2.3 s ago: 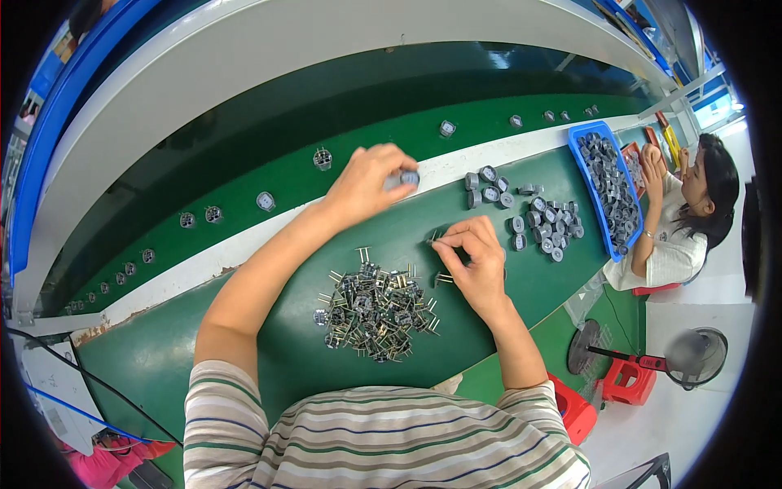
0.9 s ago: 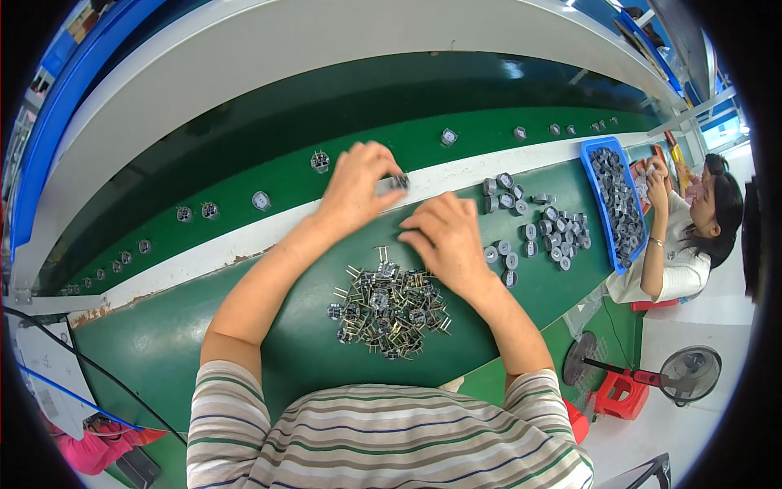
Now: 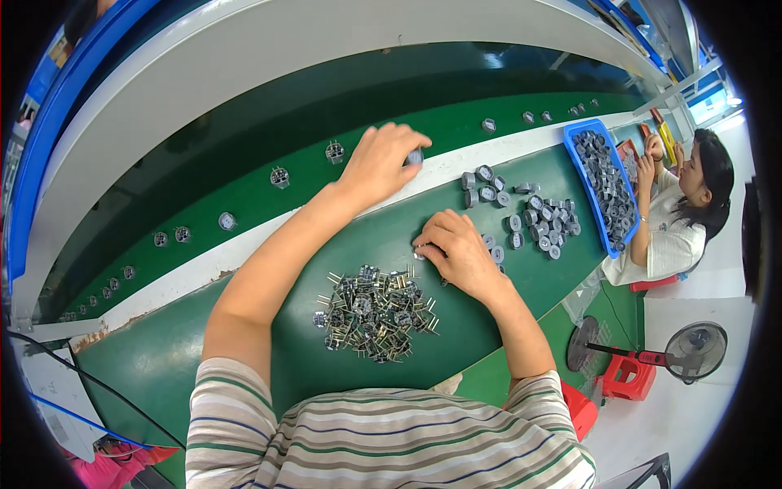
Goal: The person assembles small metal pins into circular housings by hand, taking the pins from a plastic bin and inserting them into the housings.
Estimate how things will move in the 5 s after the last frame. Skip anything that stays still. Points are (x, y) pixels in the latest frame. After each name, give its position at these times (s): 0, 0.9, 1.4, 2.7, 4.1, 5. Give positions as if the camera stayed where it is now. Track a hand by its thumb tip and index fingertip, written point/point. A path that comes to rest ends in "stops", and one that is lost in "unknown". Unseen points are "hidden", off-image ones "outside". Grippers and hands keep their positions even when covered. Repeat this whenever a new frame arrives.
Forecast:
grey round plastic housing: (414, 156) (372, 223) hidden (286, 188) stops
grey round plastic housing: hidden hidden (429, 200) (391, 235) (384, 236) (344, 186)
grey round plastic housing: hidden hidden (449, 203) (378, 231) hidden (345, 239)
two-pin metal insert: (419, 253) (378, 222) hidden (286, 185) stops
two-pin metal insert: hidden hidden hidden (406, 258) (387, 234) (346, 183)
left hand: (413, 165)/(418, 149) (395, 236)/(389, 212) (364, 165)/(359, 143) (395, 250)/(395, 230) (393, 248)/(394, 226) (391, 152)/(387, 126)
right hand: (422, 250)/(423, 244) (397, 219)/(402, 212) (453, 206)/(457, 197) (421, 243)/(425, 241) (407, 229)/(408, 225) (425, 283)/(429, 275)

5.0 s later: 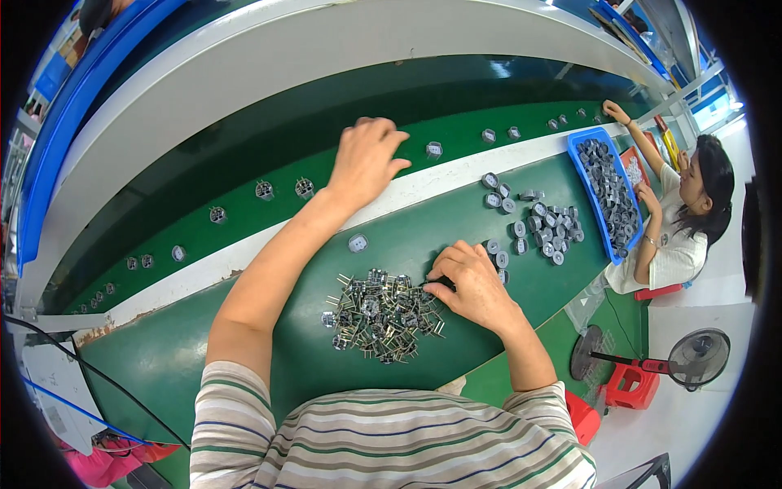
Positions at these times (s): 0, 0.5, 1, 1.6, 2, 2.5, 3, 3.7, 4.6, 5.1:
grey round plastic housing: (332, 200) (296, 181) stops
grey round plastic housing: (434, 149) (419, 187) (398, 224) (399, 232) (398, 233) (379, 164) (352, 169) stops
grey round plastic housing: (489, 136) (489, 136) (489, 136) (489, 136) (489, 136) (489, 136) (489, 136) (450, 185) (398, 235) (371, 186)
grey round plastic housing: (357, 243) (357, 243) hidden hidden hidden (359, 252) (417, 251) stops
two-pin metal insert: (314, 207) (267, 191) stops
two-pin metal insert: (424, 286) (441, 244) (423, 234) (414, 235) (404, 233) (380, 161) (352, 166) stops
two-pin metal insert: hidden hidden hidden hidden hidden hidden hidden (450, 263) (401, 236) (374, 184)
left hand: (401, 160)/(398, 135) (422, 199)/(422, 181) (399, 241)/(398, 218) (401, 246)/(396, 224) (401, 246)/(396, 224) (383, 177)/(375, 160) (430, 176)/(437, 146) (436, 193)/(435, 178) (405, 250)/(402, 229) (404, 192)/(397, 175)
right hand: (432, 287)/(436, 279) (444, 255)/(450, 251) (435, 243)/(435, 235) (422, 226)/(427, 225) (408, 228)/(411, 223) (371, 260)/(362, 243) (448, 265)/(448, 243) (444, 287)/(441, 271) (416, 235)/(417, 228) (440, 287)/(438, 279)

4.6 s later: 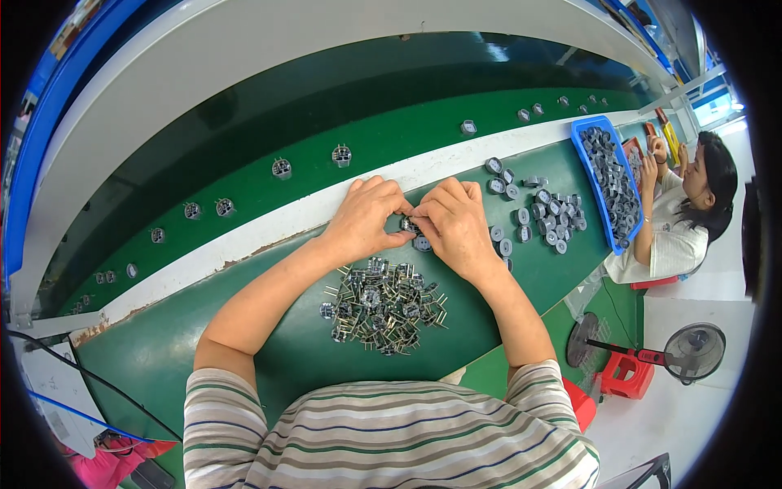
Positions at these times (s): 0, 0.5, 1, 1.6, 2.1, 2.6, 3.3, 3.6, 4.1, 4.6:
grey round plastic housing: (406, 224) (363, 174) (323, 161) stops
grey round plastic housing: (422, 243) (422, 243) (422, 243) (430, 230) (408, 226) (406, 225) (389, 139) (380, 143) (366, 148) (366, 148)
grey round plastic housing: (468, 127) (468, 127) (468, 127) (468, 127) (468, 127) (468, 127) (468, 127) (422, 141) (419, 221) (414, 222)
two-pin metal insert: (409, 225) (363, 172) (322, 158) stops
two-pin metal insert: hidden hidden hidden hidden (428, 239) (408, 225) (388, 138) (380, 141) (367, 146) (367, 146)
two-pin metal insert: hidden hidden hidden hidden hidden hidden (408, 285) (424, 256) (435, 249) (417, 222)
left hand: (407, 237)/(404, 215) (405, 176)/(398, 158) (438, 226)/(449, 204) (443, 238)/(448, 229) (409, 237)/(405, 217) (408, 238)/(405, 217) (392, 148)/(387, 123) (414, 150)/(415, 136) (410, 234)/(413, 213) (413, 237)/(411, 215)
right hand: (419, 221)/(420, 213) (443, 276)/(442, 267) (469, 245)/(473, 247) (469, 250)/(471, 245) (439, 232)/(442, 229) (419, 223)/(422, 218) (414, 291)/(417, 279) (432, 268)/(435, 262) (439, 243)/(446, 237) (423, 218)/(426, 213)

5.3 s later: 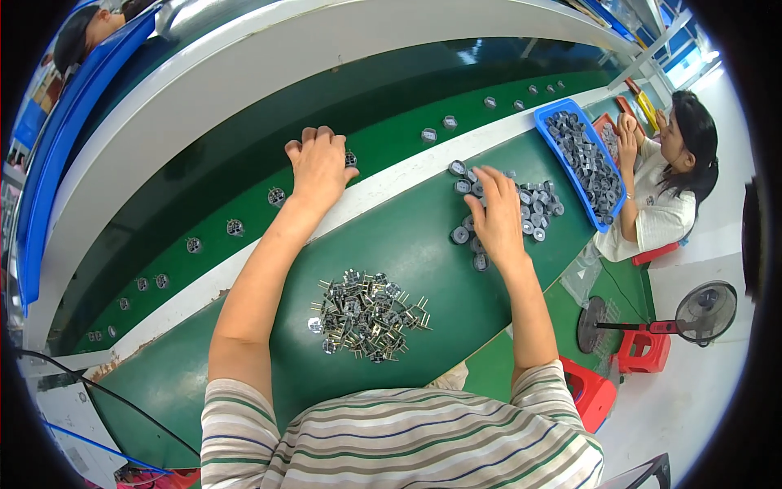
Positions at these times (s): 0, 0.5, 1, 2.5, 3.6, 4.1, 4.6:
grey round plastic housing: (349, 160) (267, 197) stops
grey round plastic housing: hidden (381, 215) (355, 227) (352, 229) hidden (307, 174) (307, 174)
grey round plastic housing: (429, 134) (429, 134) (429, 134) (429, 134) (429, 134) (377, 221) (371, 224)
grey round plastic housing: hidden (374, 216) (362, 225) hidden (341, 238) hidden hidden
two-pin metal insert: (349, 158) (267, 195) stops
two-pin metal insert: hidden hidden (344, 291) (358, 229) hidden (306, 172) (306, 172)
two-pin metal insert: hidden hidden hidden hidden (409, 238) (401, 239) (384, 223)
left hand: (353, 171)/(346, 148) (383, 229)/(389, 205) (377, 237)/(377, 215) (385, 245)/(380, 225) (382, 166)/(375, 148) (380, 234)/(378, 217) (381, 239)/(378, 219)
right hand: (470, 198)/(476, 174) (422, 232)/(411, 206) (378, 295)/(373, 284) (395, 226)/(396, 222) (413, 249)/(416, 243) (408, 236)/(411, 229) (393, 220)/(396, 215)

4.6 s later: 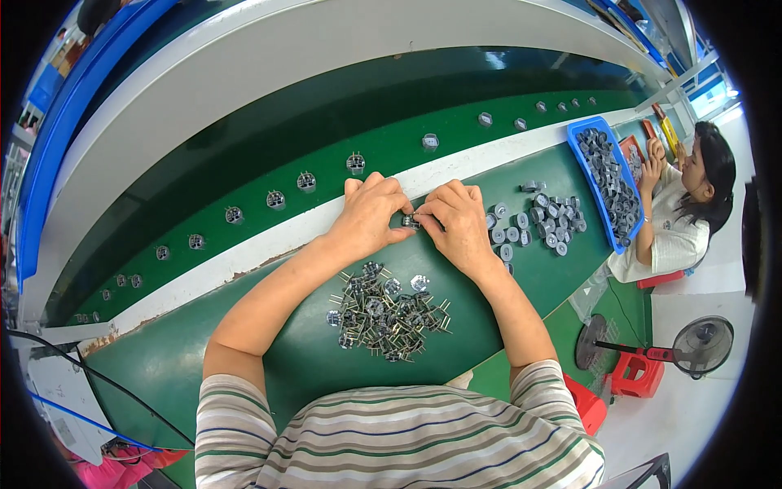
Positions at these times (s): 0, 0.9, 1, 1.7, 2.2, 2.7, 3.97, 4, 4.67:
grey round plastic housing: (408, 221) hidden hidden (334, 180) stops
grey round plastic housing: (430, 142) (430, 142) (421, 147) (412, 233) (406, 232) (406, 186) (373, 154) stops
grey round plastic housing: hidden (382, 235) (403, 227) (424, 256) (424, 256) (424, 256) (420, 251) (417, 248) (419, 235)
two-pin metal insert: (412, 220) hidden hidden (301, 187) stops
two-pin metal insert: hidden hidden hidden (435, 226) (410, 231) (406, 182) (373, 152) stops
two-pin metal insert: hidden hidden hidden hidden hidden hidden (456, 261) (458, 261) (440, 237)
left hand: (406, 236)/(406, 215) (414, 155)/(403, 139) (420, 157)/(411, 141) (405, 246)/(407, 228) (406, 246)/(400, 224) (404, 198)/(399, 179) (418, 277)/(429, 258) (416, 273)/(425, 253) (419, 252)/(414, 228)
right hand: (422, 218)/(426, 213) (388, 243)/(380, 226) (408, 238)/(406, 220) (439, 222)/(439, 216) (416, 227)/(420, 222) (429, 249)/(433, 231) (455, 269)/(458, 264) (458, 266)/(462, 261) (446, 233)/(452, 227)

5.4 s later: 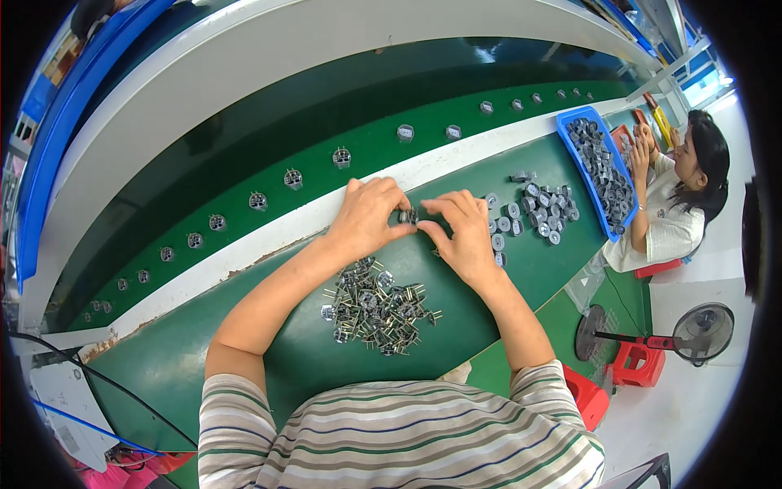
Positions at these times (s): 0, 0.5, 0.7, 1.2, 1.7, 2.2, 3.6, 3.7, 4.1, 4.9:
grey round plastic housing: (406, 216) (381, 189) (371, 179) (345, 151) stops
grey round plastic housing: (404, 132) (404, 132) (399, 137) (409, 225) (398, 226) (395, 225) (372, 165) (359, 151) (351, 152) (336, 155)
grey round plastic housing: (453, 132) (453, 132) (453, 132) (453, 132) (453, 132) (453, 132) (453, 132) (453, 132) (393, 148) (384, 223)
two-pin metal insert: (409, 216) (382, 187) (371, 176) (345, 149) stops
two-pin metal insert: hidden hidden hidden hidden (406, 286) (403, 251) (373, 163) (359, 148) (351, 150) (336, 153)
two-pin metal insert: hidden hidden hidden hidden hidden hidden hidden (367, 260) (412, 244) (394, 223)
left hand: (408, 229)/(401, 210) (380, 142)/(371, 125) (394, 146)/(393, 132) (400, 238)/(404, 219) (399, 242)/(400, 221) (399, 241)/(399, 219) (375, 179)/(369, 162) (362, 160)/(354, 145) (393, 162)/(394, 144) (391, 237)/(388, 216)
right hand: (423, 228)/(427, 220) (442, 254)/(446, 247) (425, 273)/(427, 266) (417, 293)/(417, 289) (414, 292)/(414, 280) (419, 255)/(413, 251) (393, 261)/(392, 251) (383, 263)/(382, 254) (418, 253)/(429, 254) (402, 218)/(403, 211)

